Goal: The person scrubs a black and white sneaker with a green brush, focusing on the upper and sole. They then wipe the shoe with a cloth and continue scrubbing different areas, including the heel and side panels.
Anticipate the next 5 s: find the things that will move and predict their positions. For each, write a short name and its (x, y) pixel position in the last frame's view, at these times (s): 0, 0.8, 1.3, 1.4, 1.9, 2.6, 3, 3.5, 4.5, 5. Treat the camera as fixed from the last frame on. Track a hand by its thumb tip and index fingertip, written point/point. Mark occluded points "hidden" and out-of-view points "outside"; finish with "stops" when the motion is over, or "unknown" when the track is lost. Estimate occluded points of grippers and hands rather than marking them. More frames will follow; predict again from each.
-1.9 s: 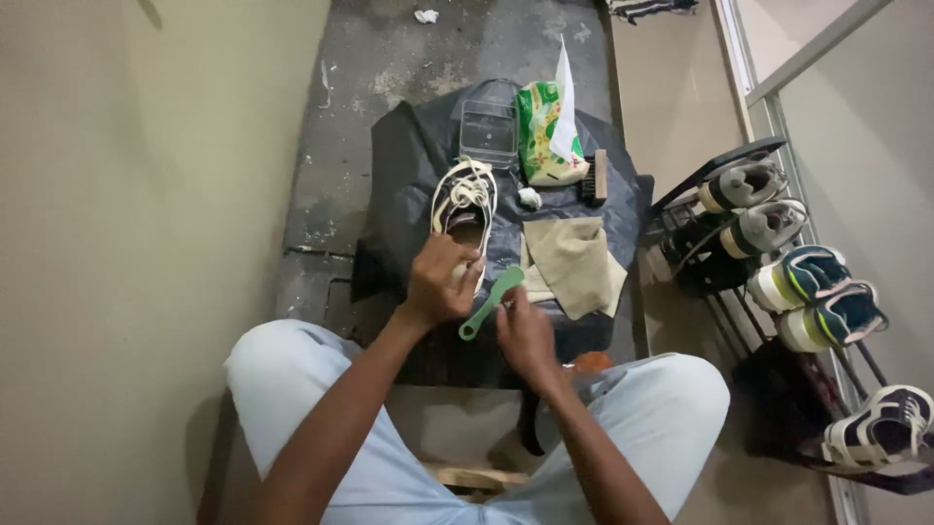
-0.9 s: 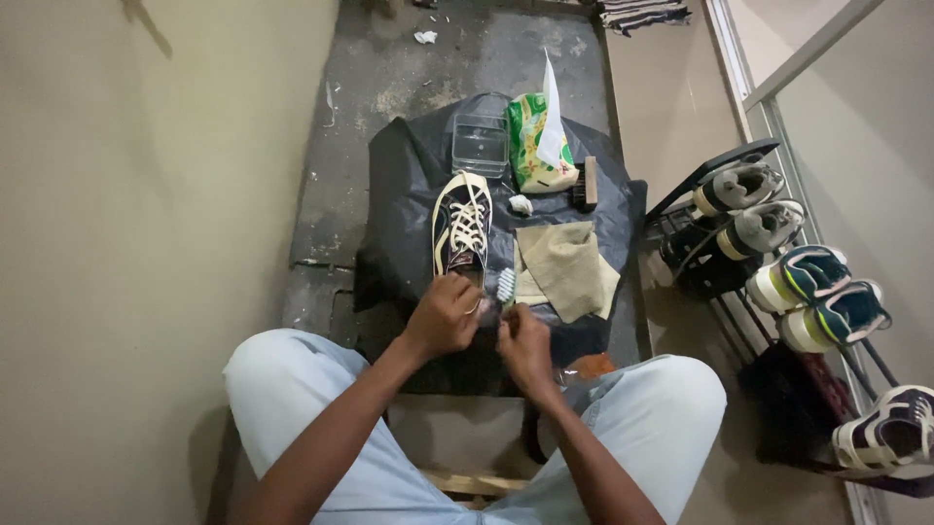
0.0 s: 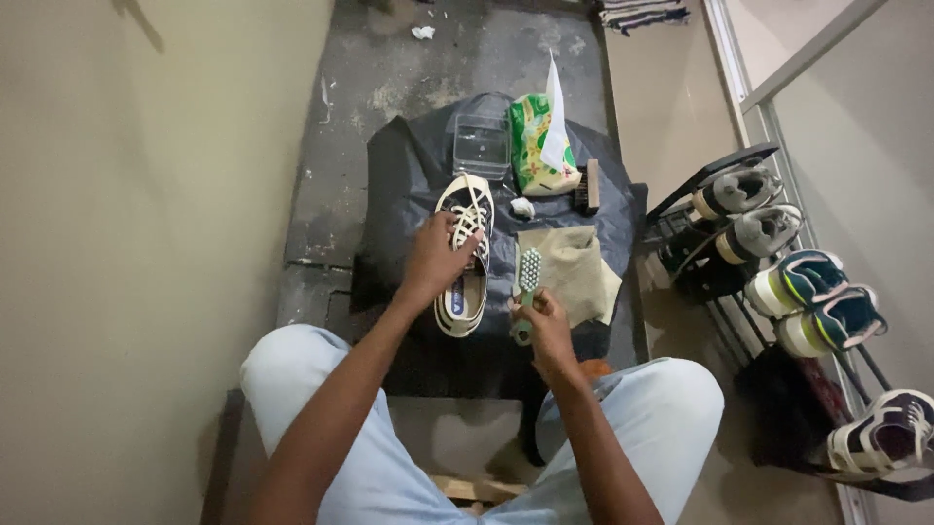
green plastic brush: (527, 293) (542, 286) (546, 285) (546, 286) (545, 257) (510, 138) (506, 145) (502, 153) (506, 150) (514, 145)
left hand: (478, 233)/(455, 217) (475, 234)/(482, 217) (437, 368)/(450, 362) (463, 375)/(484, 371) (483, 285)/(479, 275) (469, 292)/(485, 241) (467, 284)/(476, 230) (469, 284)/(475, 229) (465, 266)/(469, 223) (469, 263)/(474, 229)
right hand: (515, 308)/(518, 298) (529, 302)/(536, 293) (534, 300)/(536, 288) (535, 299)/(534, 288) (546, 275)/(543, 266) (511, 157)/(511, 137) (507, 156)/(509, 136) (505, 166)/(506, 146) (510, 167)/(515, 147) (523, 160)/(529, 127)

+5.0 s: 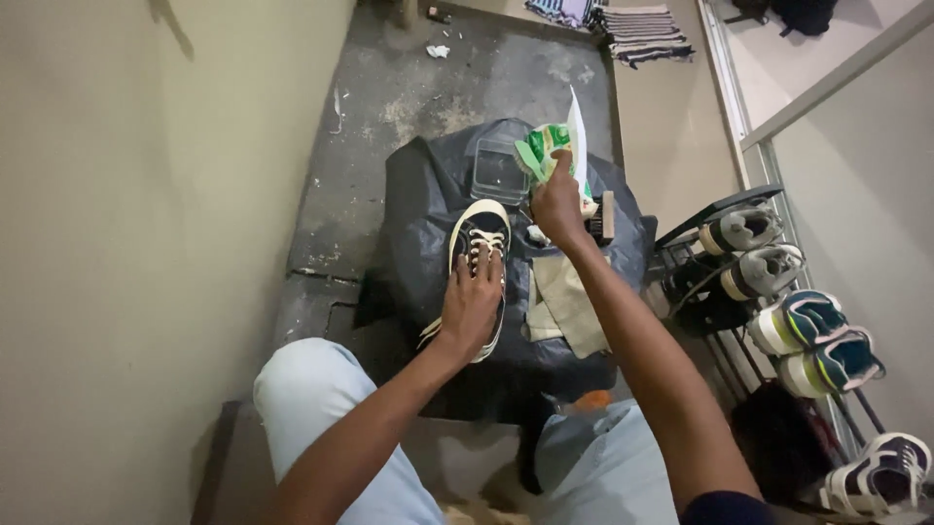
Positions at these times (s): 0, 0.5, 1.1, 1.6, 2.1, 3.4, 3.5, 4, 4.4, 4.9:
green plastic brush: (537, 172) (533, 173) (539, 174) (538, 169) (543, 208) (521, 294) (525, 285) (507, 309) (545, 269) (544, 274)
left hand: (487, 286)/(495, 253) (487, 294)/(497, 253) (488, 279)/(500, 248) (487, 286)/(502, 259) (464, 285)/(490, 252) (456, 267)/(457, 238) (452, 270)/(463, 239) (448, 263)/(447, 238) (472, 276)/(466, 243) (469, 277)/(462, 246)
right hand: (546, 187)/(553, 155) (537, 188)/(536, 171) (546, 193)/(550, 167) (544, 189)/(557, 153) (543, 227)/(552, 205) (524, 322)/(523, 292) (530, 312)/(532, 289) (518, 341)/(512, 311) (549, 294)/(547, 271) (549, 300)/(546, 276)

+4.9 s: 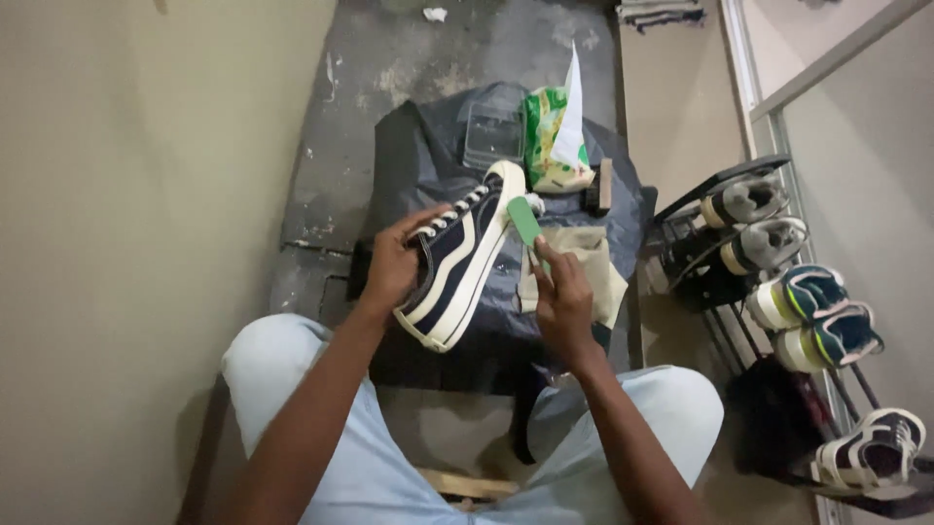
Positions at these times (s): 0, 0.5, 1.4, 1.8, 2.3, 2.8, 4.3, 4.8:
black and white sneaker: (460, 258) (461, 257) (473, 266) (480, 274) (477, 272) (472, 273) (470, 288) (470, 293)
green plastic brush: (534, 241) (533, 241) (561, 221) (561, 217) (548, 211) (540, 216) (525, 242) (517, 233)
left hand: (457, 243)/(450, 210) (459, 242)/(454, 207) (460, 256)/(473, 226) (445, 271)/(489, 248) (450, 272)/(491, 255) (454, 277)/(494, 258) (458, 293)/(493, 262) (459, 299)/(492, 270)
right hand: (539, 267)/(536, 242) (538, 267)/(536, 242) (564, 249)/(561, 224) (562, 245)/(561, 221) (551, 238)/(546, 216) (550, 242)/(539, 220) (533, 266)/(524, 243) (529, 264)/(516, 233)

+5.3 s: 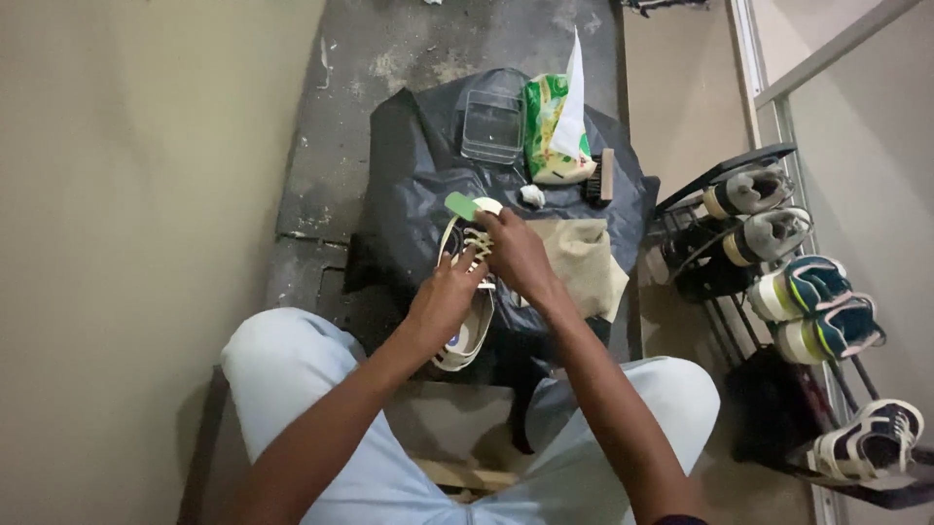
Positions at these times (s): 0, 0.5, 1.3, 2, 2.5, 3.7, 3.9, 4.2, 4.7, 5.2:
green plastic brush: (479, 217) (487, 218) (521, 240) (530, 233) (522, 250) (509, 202) (478, 223) (506, 211) (525, 231) (529, 246)
right hand: (490, 254)/(477, 214) (496, 248)/(485, 218) (528, 266)/(521, 248) (543, 255)/(538, 237) (524, 274)/(524, 258) (516, 226)/(506, 201) (493, 255)/(478, 227) (510, 236)/(504, 212) (534, 254)/(526, 238) (536, 269)/(531, 251)

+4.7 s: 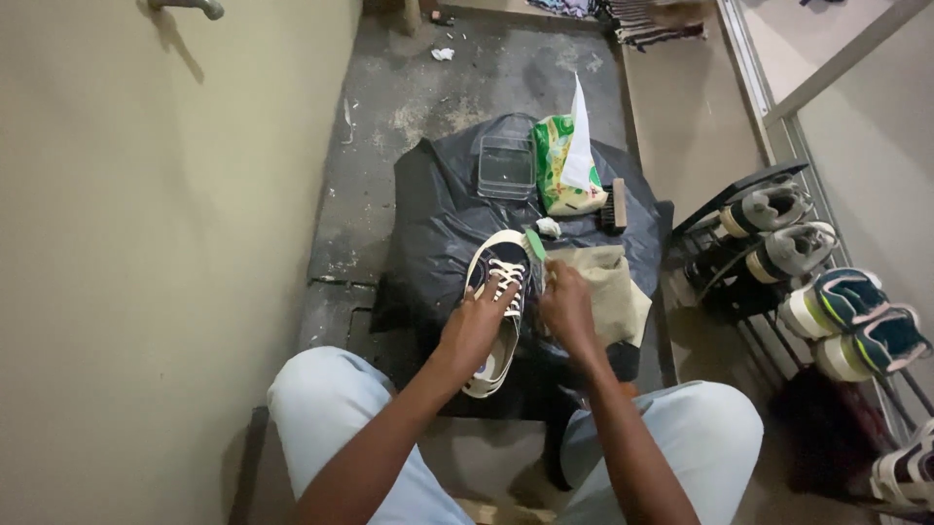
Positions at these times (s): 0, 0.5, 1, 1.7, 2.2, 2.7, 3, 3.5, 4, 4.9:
green plastic brush: (543, 261) (548, 275) (546, 287) (523, 241) (531, 232) (527, 233) (508, 243) (533, 242) (545, 279) (538, 294)
right hand: (553, 282)/(544, 268) (556, 296)/(550, 280) (545, 310)/(542, 294) (522, 269)/(523, 239) (532, 263)/(527, 237) (529, 261)/(524, 238) (515, 278)/(511, 253) (541, 263)/(530, 244) (545, 306)/(543, 280) (527, 318)/(531, 297)

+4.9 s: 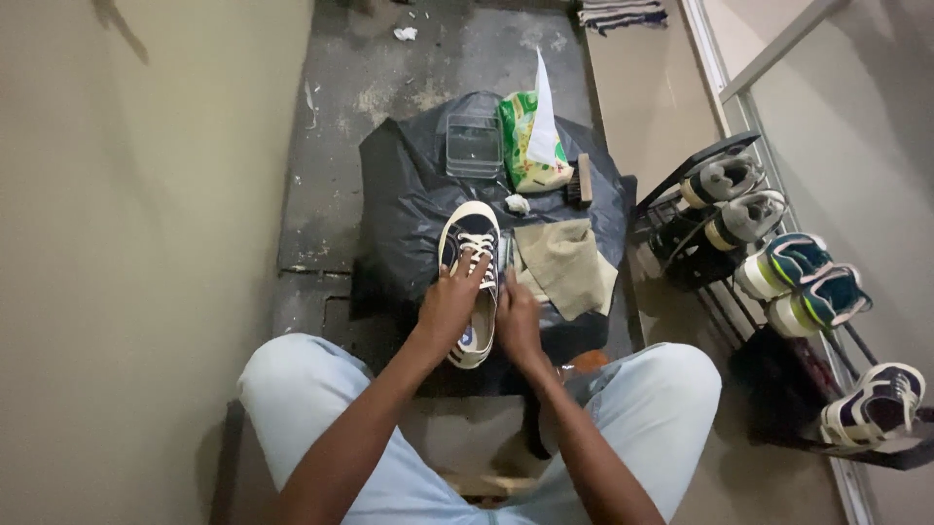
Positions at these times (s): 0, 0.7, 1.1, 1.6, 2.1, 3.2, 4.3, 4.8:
green plastic brush: (509, 268) (509, 300) (509, 260) (507, 321) (506, 311) (506, 272) (507, 295) (503, 334)
right hand: (499, 292)/(502, 272) (500, 328)/(504, 299) (502, 282)/(505, 257) (505, 352)/(504, 322) (501, 348)/(502, 314) (500, 300)/(501, 271) (499, 320)/(504, 293) (495, 365)/(499, 332)

